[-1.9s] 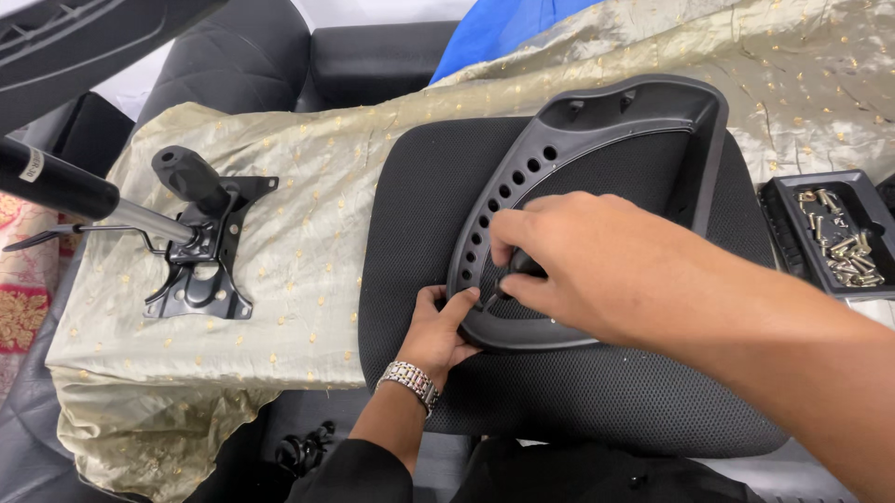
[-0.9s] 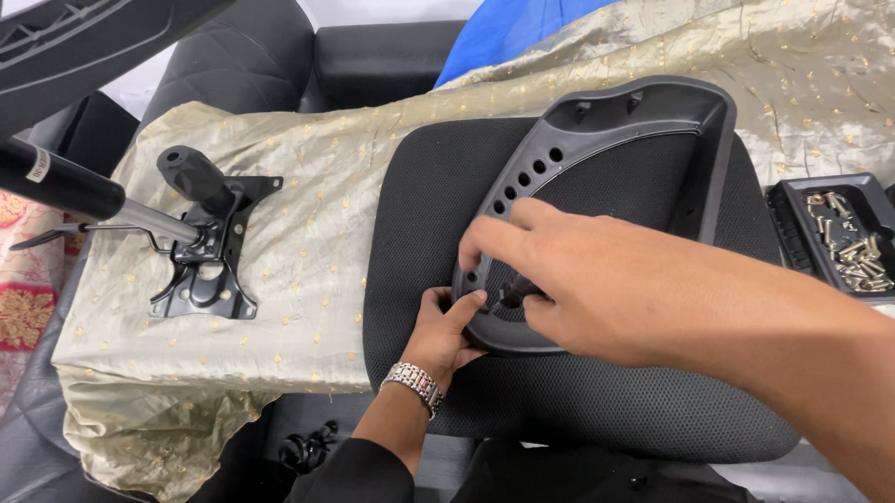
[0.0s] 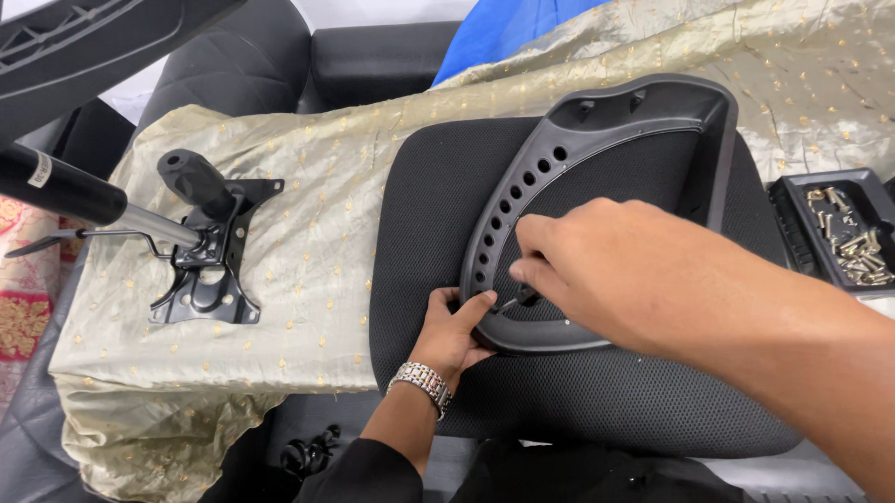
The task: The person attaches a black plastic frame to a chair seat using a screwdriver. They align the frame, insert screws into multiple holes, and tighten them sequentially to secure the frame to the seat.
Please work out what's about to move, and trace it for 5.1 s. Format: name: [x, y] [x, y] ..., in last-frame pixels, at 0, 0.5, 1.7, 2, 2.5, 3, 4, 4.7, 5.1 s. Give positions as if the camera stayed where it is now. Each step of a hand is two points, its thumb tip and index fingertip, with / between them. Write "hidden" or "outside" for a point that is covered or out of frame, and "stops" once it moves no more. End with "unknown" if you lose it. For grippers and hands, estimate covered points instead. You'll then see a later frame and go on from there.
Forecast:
black-handled screwdriver: [527, 293] [527, 291] [481, 284] [483, 285] [493, 286] [494, 290] [496, 285] stops
right hand: [531, 282]/[546, 270] [532, 279]/[551, 265] [492, 296]/[473, 243] [476, 270]/[491, 241] [503, 283]/[496, 260] [497, 290]/[496, 256] [506, 293]/[476, 234] [515, 273]/[500, 218] [505, 269]/[513, 229]

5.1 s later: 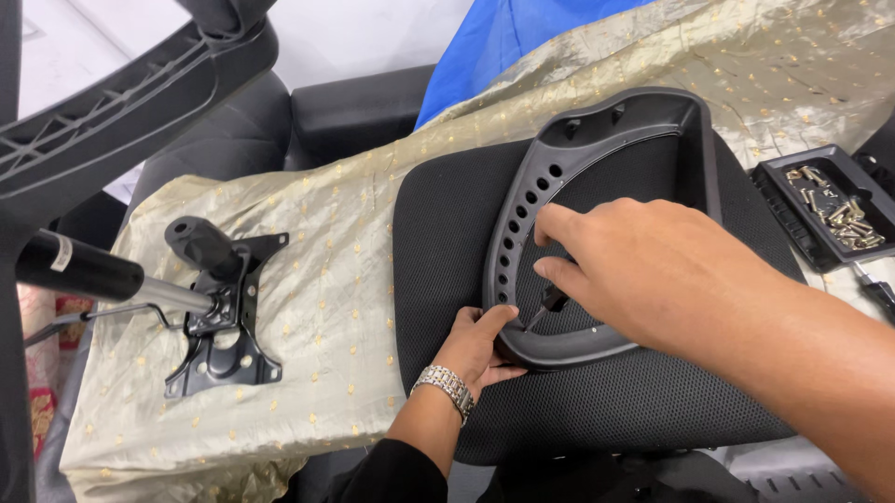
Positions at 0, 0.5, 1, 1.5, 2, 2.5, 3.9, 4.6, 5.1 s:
black-handled screwdriver: [554, 298] [549, 304] [551, 297] [558, 293] [601, 296] [642, 286] [537, 213] [439, 234] [459, 258]
black tray of screws: [831, 205] [831, 205] [831, 205] [831, 205] [831, 205] [853, 201] [850, 155] [603, 234] [618, 219]
left hand: [512, 305]/[493, 314] [511, 305]/[491, 315] [511, 305]/[491, 316] [508, 304]/[489, 315] [502, 303]/[477, 315] [629, 301]/[605, 265] [554, 219]/[528, 193] [449, 245]/[432, 229] [492, 251]/[458, 263]
right hand: [555, 280]/[550, 241] [549, 277]/[559, 252] [541, 267]/[559, 239] [551, 264]/[557, 234] [648, 283]/[619, 271] [800, 258]/[796, 228] [789, 226]/[824, 214] [665, 242]/[628, 228] [606, 257]/[599, 250]

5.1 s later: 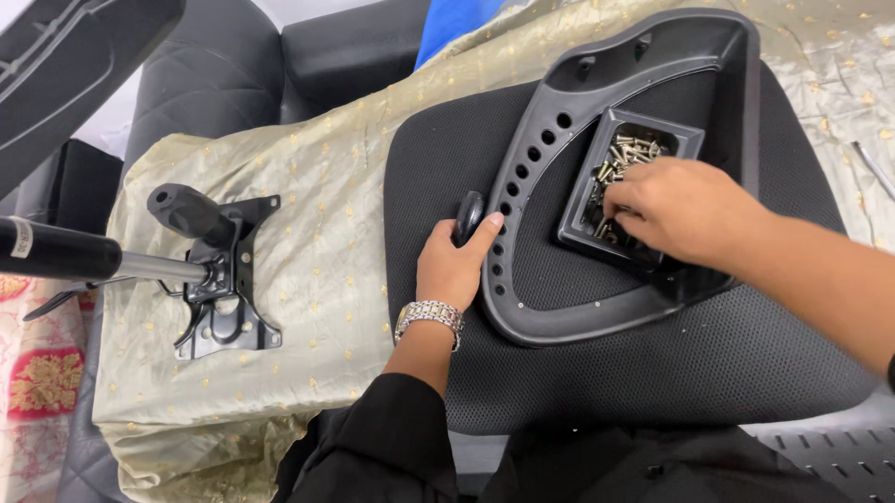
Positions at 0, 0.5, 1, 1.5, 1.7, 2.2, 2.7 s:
black-handled screwdriver: [467, 226] [466, 226] [467, 230] [463, 253] [465, 258] [478, 273] [483, 259]
left hand: [499, 218]/[469, 230] [498, 219]/[469, 232] [498, 220]/[467, 233] [498, 219]/[493, 245] [501, 226]/[495, 243] [502, 231]/[504, 246] [512, 219]/[513, 236]
right hand: [624, 217]/[617, 209] [586, 228]/[593, 220] [597, 215]/[605, 214] [552, 249]/[563, 246] [540, 262]/[555, 256] [546, 233]/[556, 229] [543, 234]/[548, 228]

